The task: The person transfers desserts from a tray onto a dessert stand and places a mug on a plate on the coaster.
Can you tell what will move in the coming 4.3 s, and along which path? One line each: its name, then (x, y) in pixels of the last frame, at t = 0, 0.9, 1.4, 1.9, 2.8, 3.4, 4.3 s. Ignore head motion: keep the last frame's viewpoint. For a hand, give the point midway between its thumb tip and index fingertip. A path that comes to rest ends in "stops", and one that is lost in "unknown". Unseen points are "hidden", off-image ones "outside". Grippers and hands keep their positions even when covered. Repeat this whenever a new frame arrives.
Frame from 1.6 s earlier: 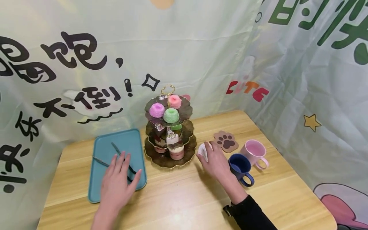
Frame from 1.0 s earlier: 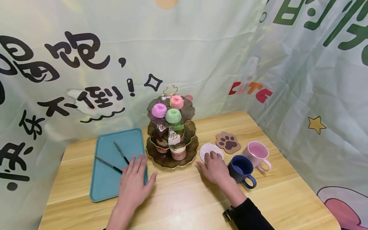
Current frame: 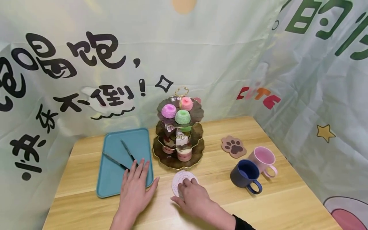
round woven pastel coaster: (185, 185) (174, 190) stops
dark blue mug: (245, 174) (245, 174) (245, 174) (245, 174) (245, 174) (236, 172) (178, 178)
right hand: (182, 193) (183, 182) (248, 150) (271, 175) (263, 186) (254, 183) (199, 188)

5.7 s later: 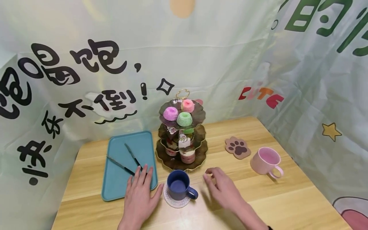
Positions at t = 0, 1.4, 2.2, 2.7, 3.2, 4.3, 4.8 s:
brown paw-shaped coaster: (237, 148) (231, 156) (215, 175) (211, 180) stops
right hand: (211, 174) (231, 160) (214, 181) (210, 187) (213, 180) (295, 155) (287, 173)

